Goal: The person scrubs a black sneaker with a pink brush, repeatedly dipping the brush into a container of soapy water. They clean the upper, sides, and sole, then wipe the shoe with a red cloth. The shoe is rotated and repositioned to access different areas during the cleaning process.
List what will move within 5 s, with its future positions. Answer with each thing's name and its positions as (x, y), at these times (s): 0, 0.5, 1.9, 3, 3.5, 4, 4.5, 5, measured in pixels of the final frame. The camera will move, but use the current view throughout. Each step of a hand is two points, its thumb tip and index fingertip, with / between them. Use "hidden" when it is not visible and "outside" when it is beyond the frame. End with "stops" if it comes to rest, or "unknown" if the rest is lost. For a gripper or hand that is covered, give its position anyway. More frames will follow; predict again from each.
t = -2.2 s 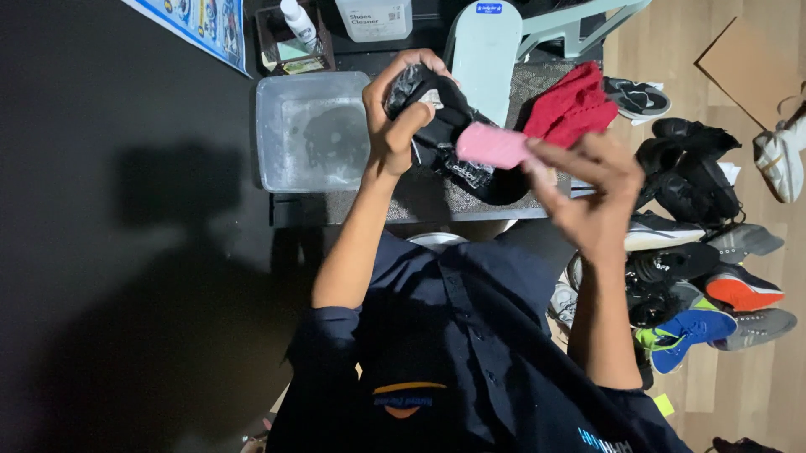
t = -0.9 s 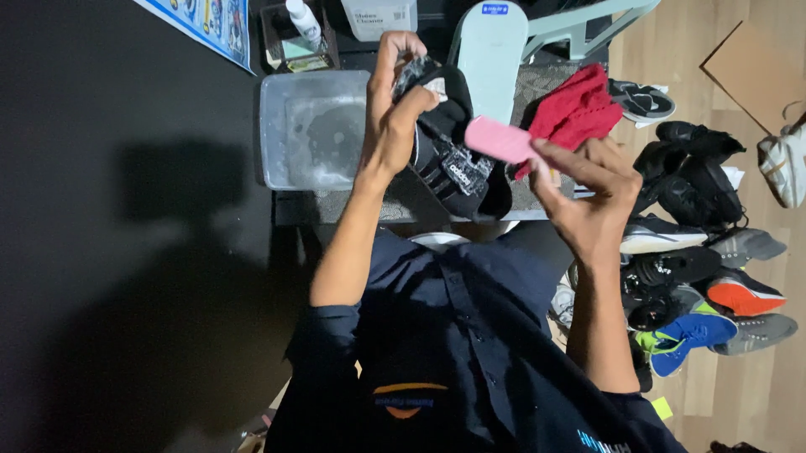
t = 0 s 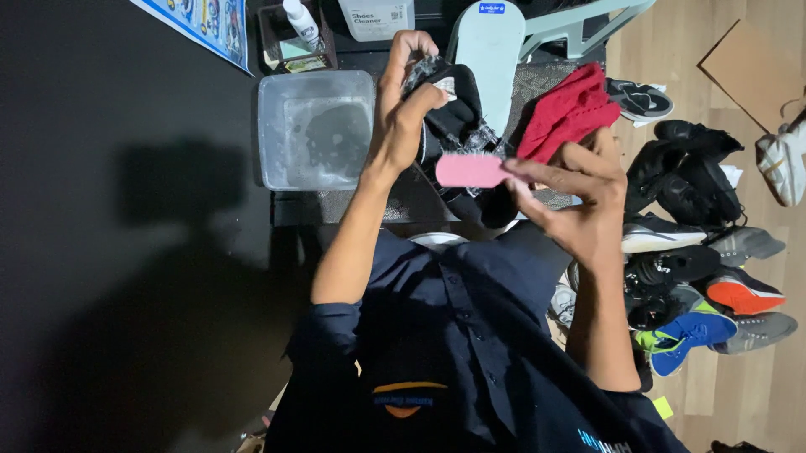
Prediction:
black sneaker: (460, 141) (458, 140) (462, 77) (479, 80) (481, 76) (476, 75) (487, 74) (484, 74)
pink brush: (479, 171) (493, 175) (497, 146) (527, 121) (505, 124) (509, 136) (520, 115) (485, 139)
left hand: (438, 91)/(430, 64) (438, 92)/(430, 65) (406, 123)/(378, 97) (414, 133)/(393, 109) (416, 128)/(393, 108) (407, 120)/(397, 113) (395, 95)/(402, 109) (411, 119)/(389, 86)
right hand: (511, 178)/(519, 156) (524, 182)/(530, 158) (498, 176)/(486, 172) (533, 150)/(524, 174) (519, 147)/(505, 176) (520, 152)/(509, 183) (528, 144)/(514, 174) (505, 158)/(507, 195)

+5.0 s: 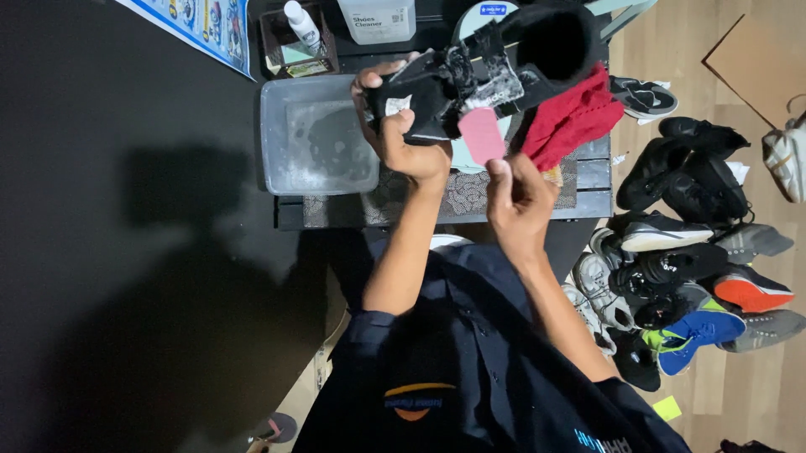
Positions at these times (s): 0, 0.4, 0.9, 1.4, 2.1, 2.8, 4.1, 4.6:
black sneaker: (482, 73) (470, 78) (449, 131) (451, 134) (460, 142) (459, 156) (463, 174) (452, 153)
pink brush: (484, 138) (497, 140) (529, 149) (533, 154) (537, 141) (532, 136) (578, 141) (511, 162)
left hand: (409, 120)/(387, 87) (400, 115)/(380, 84) (401, 125)/(405, 81) (406, 126)/(413, 82) (412, 128)/(420, 87) (427, 119)/(427, 72) (433, 134)/(447, 87) (416, 121)/(435, 69)
right hand: (504, 158)/(506, 194) (516, 159)/(523, 189) (553, 170)/(565, 141) (559, 174)/(572, 142) (560, 161)/(576, 118) (591, 102)/(590, 135) (642, 83)/(652, 130) (527, 186)/(525, 131)

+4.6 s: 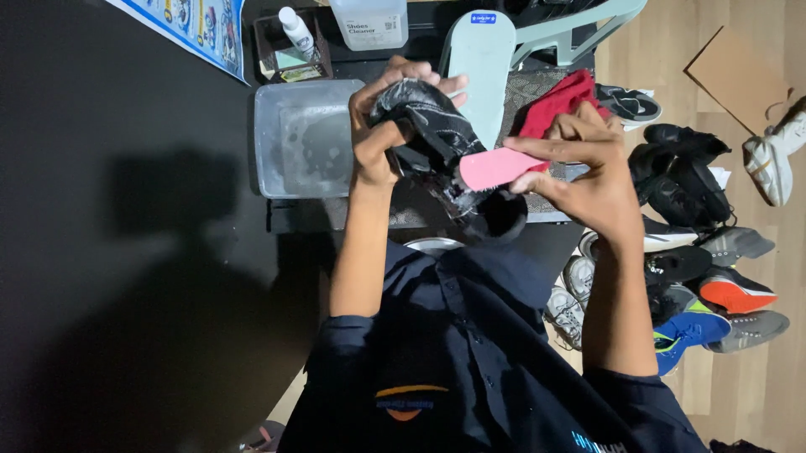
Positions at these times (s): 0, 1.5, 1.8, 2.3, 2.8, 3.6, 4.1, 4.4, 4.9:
black sneaker: (445, 157) (430, 174) (431, 176) (435, 177) (440, 178) (449, 177) (445, 177) (446, 179) (434, 176)
pink brush: (501, 166) (497, 173) (488, 199) (488, 202) (499, 165) (486, 170) (485, 207) (495, 171) (486, 210)
left hand: (410, 126)/(427, 75) (390, 108)/(431, 64) (397, 95)/(437, 57) (397, 76)/(439, 43) (403, 81)/(444, 53) (400, 101)/(446, 65) (400, 97)/(452, 67) (400, 105)/(449, 74) (391, 97)/(437, 62)
right hand: (518, 189)/(515, 136) (488, 182)/(492, 150) (484, 209)/(484, 175) (484, 212)/(487, 184) (493, 183)/(501, 148) (490, 189)/(501, 150) (486, 218)/(486, 184) (492, 196)/(497, 160) (486, 218)/(487, 190)

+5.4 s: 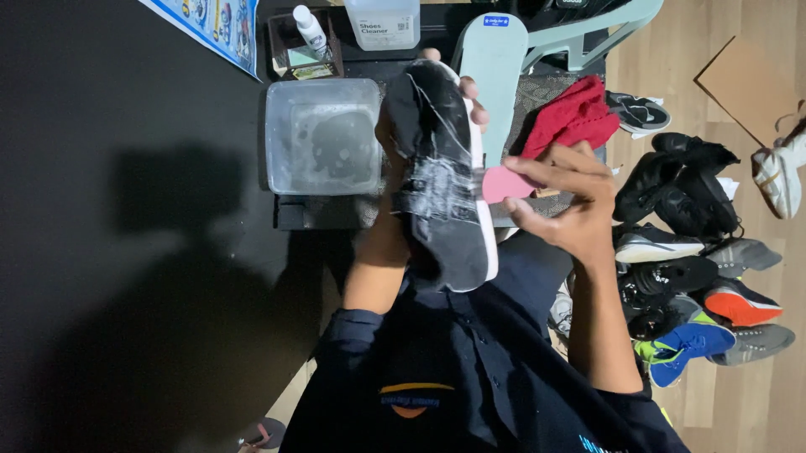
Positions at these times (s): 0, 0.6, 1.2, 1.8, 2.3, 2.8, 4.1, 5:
black sneaker: (441, 177) (440, 173) (442, 189) (453, 191) (439, 189) (437, 185) (458, 183) (459, 176)
pink brush: (509, 185) (505, 177) (503, 165) (497, 177) (488, 220) (503, 201) (493, 200) (503, 211)
left hand: (409, 105)/(453, 70) (417, 97)/(460, 67) (417, 112)/(451, 89) (395, 136)/(419, 119) (386, 140)/(409, 123) (385, 141)/(405, 126) (412, 113)/(445, 66) (431, 96)/(465, 71)
right hand: (501, 202)/(509, 168) (499, 192)/(505, 159) (508, 182)/(508, 143) (505, 204)/(505, 164) (496, 228)/(492, 201) (511, 217)/(506, 189) (505, 216)/(504, 179) (514, 231)/(505, 183)

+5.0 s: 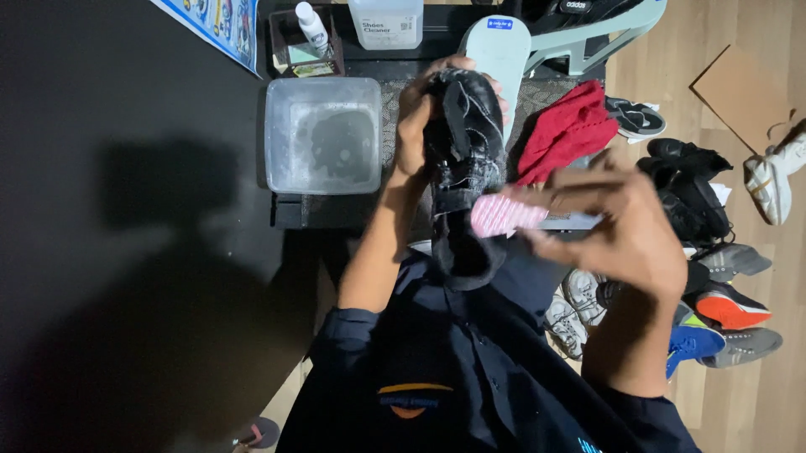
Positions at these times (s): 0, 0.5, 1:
pink brush: (509, 215) (527, 197) (522, 222)
right hand: (519, 235)/(512, 187) (536, 220)/(529, 182) (528, 237)/(517, 196)

